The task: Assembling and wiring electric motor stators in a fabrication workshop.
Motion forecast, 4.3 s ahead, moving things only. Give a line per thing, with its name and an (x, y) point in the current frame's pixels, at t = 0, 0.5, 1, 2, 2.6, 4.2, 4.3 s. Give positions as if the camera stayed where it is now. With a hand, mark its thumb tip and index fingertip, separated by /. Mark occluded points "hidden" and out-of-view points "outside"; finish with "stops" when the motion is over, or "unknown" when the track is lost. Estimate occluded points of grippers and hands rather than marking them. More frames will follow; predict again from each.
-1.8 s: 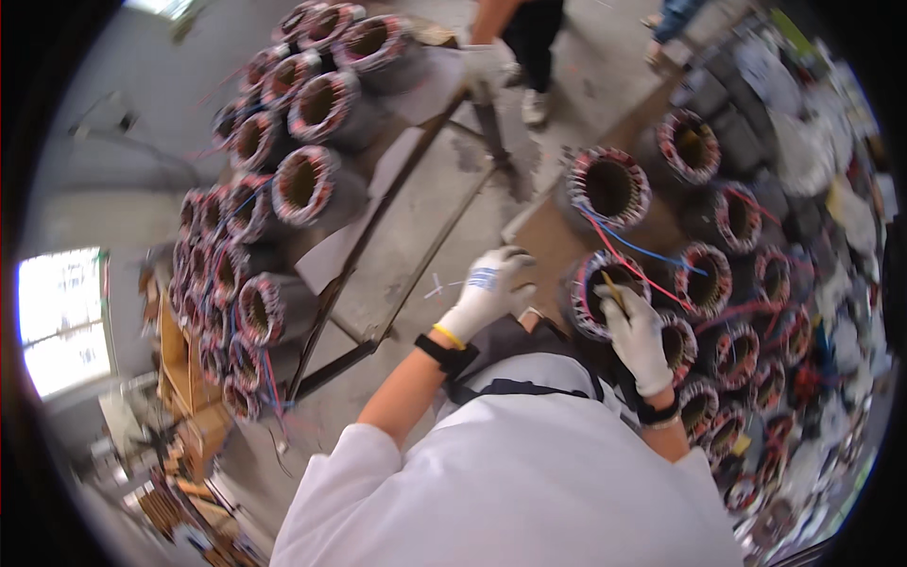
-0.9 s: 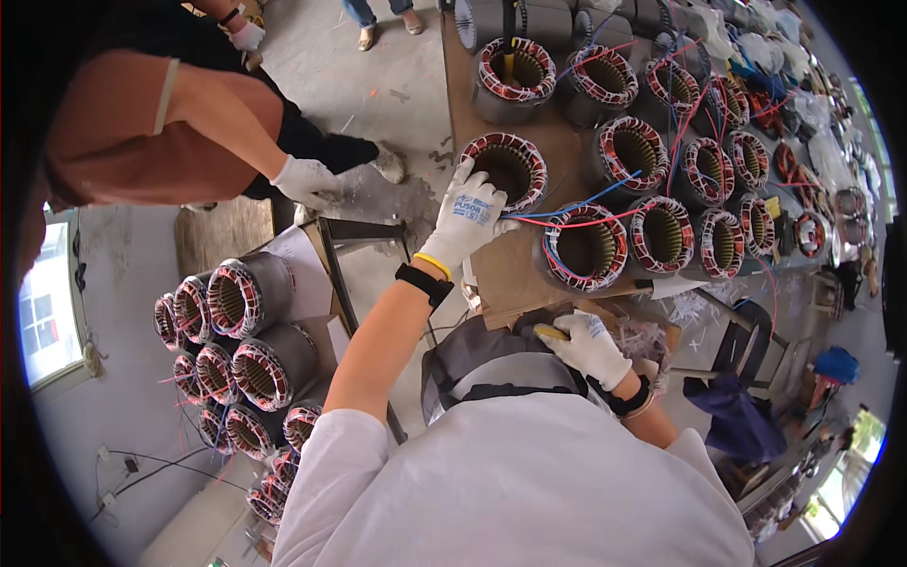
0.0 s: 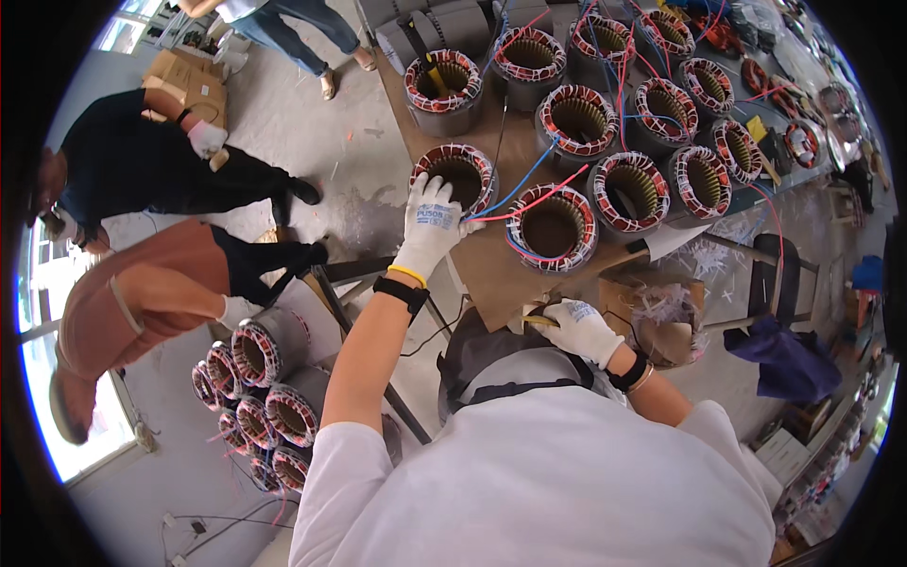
thin yellow stick tool: (540, 320) (518, 301) (574, 262) (559, 214) hidden (553, 229) (552, 230)
left hand: (481, 227)/(450, 207) (481, 240)/(465, 225) (480, 237)/(468, 223) (483, 378)/(464, 378) (484, 444)/(480, 438) (436, 335)/(411, 319) (438, 324)/(410, 308)
right hand: (538, 326)/(547, 323) (513, 304)/(524, 311) (559, 268)/(570, 262) (556, 227)/(558, 208) (512, 198)/(509, 172) (562, 232)/(554, 212) (561, 234)/(553, 214)

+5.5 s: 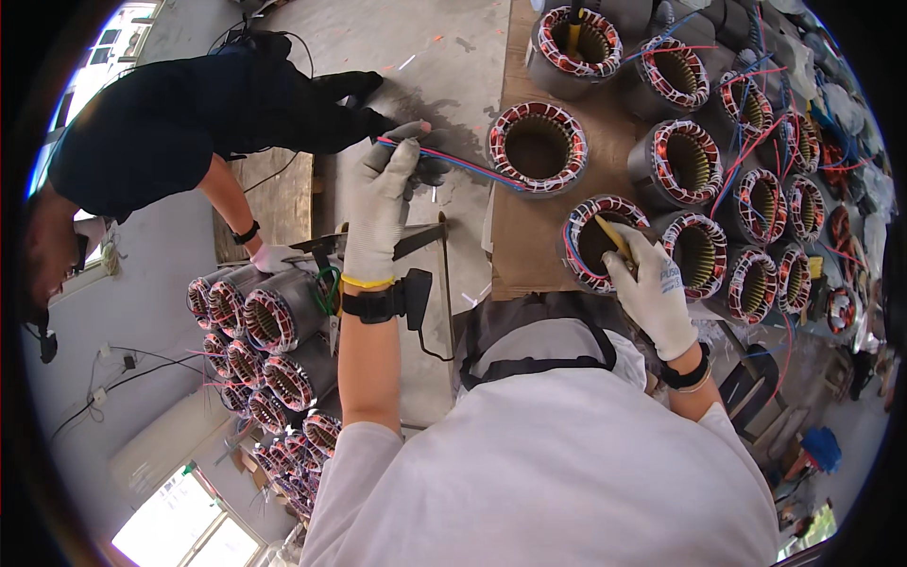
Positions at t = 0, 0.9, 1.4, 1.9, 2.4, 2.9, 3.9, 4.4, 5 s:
wound motor stator with red, blue and black leads: (537, 150) (540, 124) (538, 115) (527, 111) (532, 116) (547, 114) (555, 142) (553, 140) (550, 148)
thin yellow stick tool: (614, 237) (540, 135) (565, 99) (613, 85) (581, 91) (629, 73) hidden hidden (525, 228)
left hand: (411, 140)/(426, 128) (495, 132)/(501, 103) (535, 150)/(542, 138) (551, 69)/(564, 69) (548, 69)/(562, 54) (538, 165)/(540, 148) (543, 172)/(539, 165) (537, 185)/(534, 167) (527, 183)/(534, 167)
right hand: (613, 260)/(613, 232) (528, 152)/(539, 157) (531, 113)/(535, 115) (571, 90)/(573, 86) (542, 101)/(542, 95) (591, 81)/(594, 73) (597, 223)/(601, 215) (593, 220)/(602, 211) (519, 226)/(527, 224)

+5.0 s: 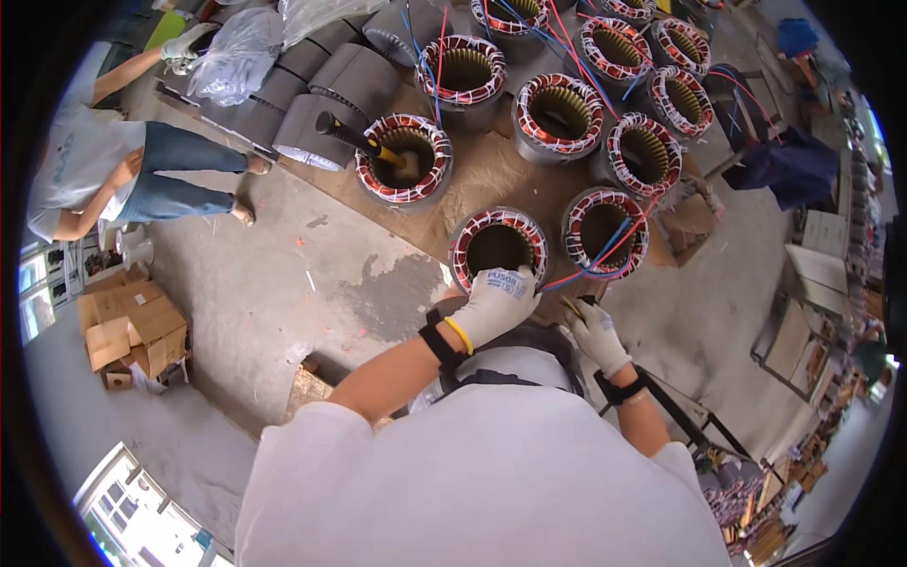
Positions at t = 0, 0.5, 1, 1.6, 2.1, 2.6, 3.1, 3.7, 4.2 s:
wound motor stator with red, blue and black leads: (499, 252) (483, 250) (485, 276) (485, 264) (478, 245) (475, 247) (476, 253) (483, 252) (488, 248)
thin yellow stick tool: (572, 308) (566, 283) (558, 257) (541, 219) (548, 230) stops
left hand: (538, 296)/(519, 280) (517, 291)/(498, 284) (478, 294)/(471, 289) (470, 268)/(473, 279) (467, 279)/(468, 280) (460, 275)/(469, 278) (457, 275)/(467, 276) (468, 313)/(450, 269) (459, 310)/(436, 293)
right hand: (570, 313)/(567, 303) (538, 272)/(536, 271) (547, 271)/(548, 284) (531, 239)/(532, 246) (541, 244)/(541, 256) stops

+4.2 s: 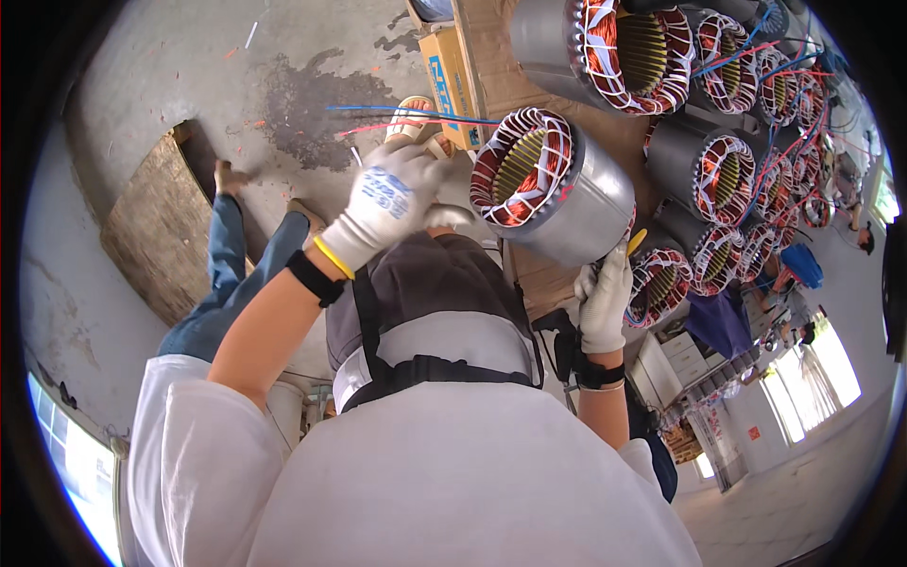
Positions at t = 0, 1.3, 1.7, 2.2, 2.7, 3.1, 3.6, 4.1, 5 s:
wound motor stator with red, blue and black leads: (556, 187) (550, 206) (567, 182) (570, 181) (569, 194) (568, 198) (560, 212) (560, 217) (570, 204)
thin yellow stick tool: (635, 242) (635, 239) (635, 242) (642, 240) (643, 240) (631, 251) (622, 284) (563, 139) (625, 251)
left hand: (470, 224)/(441, 170) (556, 208)/(533, 178) (535, 230)/(511, 195) (551, 215)/(521, 206) (567, 191)/(521, 198) (558, 198)/(518, 184) (560, 180)/(543, 160) (558, 173)/(548, 150) (549, 185)/(508, 173)
right hand: (621, 245)/(595, 252) (625, 236)/(598, 246) (625, 246)/(594, 255) (632, 238)/(604, 252) (632, 235)/(606, 243) (616, 247)/(596, 253) (597, 283)/(608, 272) (546, 193)/(568, 130) (605, 245)/(617, 233)

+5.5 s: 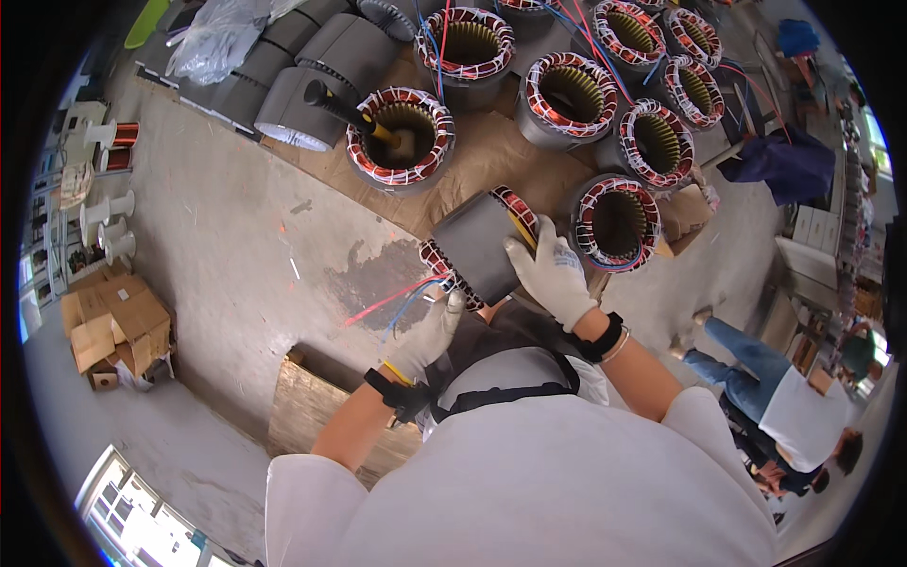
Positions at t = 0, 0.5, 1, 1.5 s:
thin yellow stick tool: (523, 232) (515, 199) (537, 241) (555, 280)
left hand: (456, 298)/(456, 287) (452, 294)/(452, 292) (494, 193)/(489, 193) (446, 231)/(445, 233)
right hand: (512, 244)/(541, 217) (494, 232)/(526, 196) (527, 309)/(517, 317) (539, 282)/(526, 297)

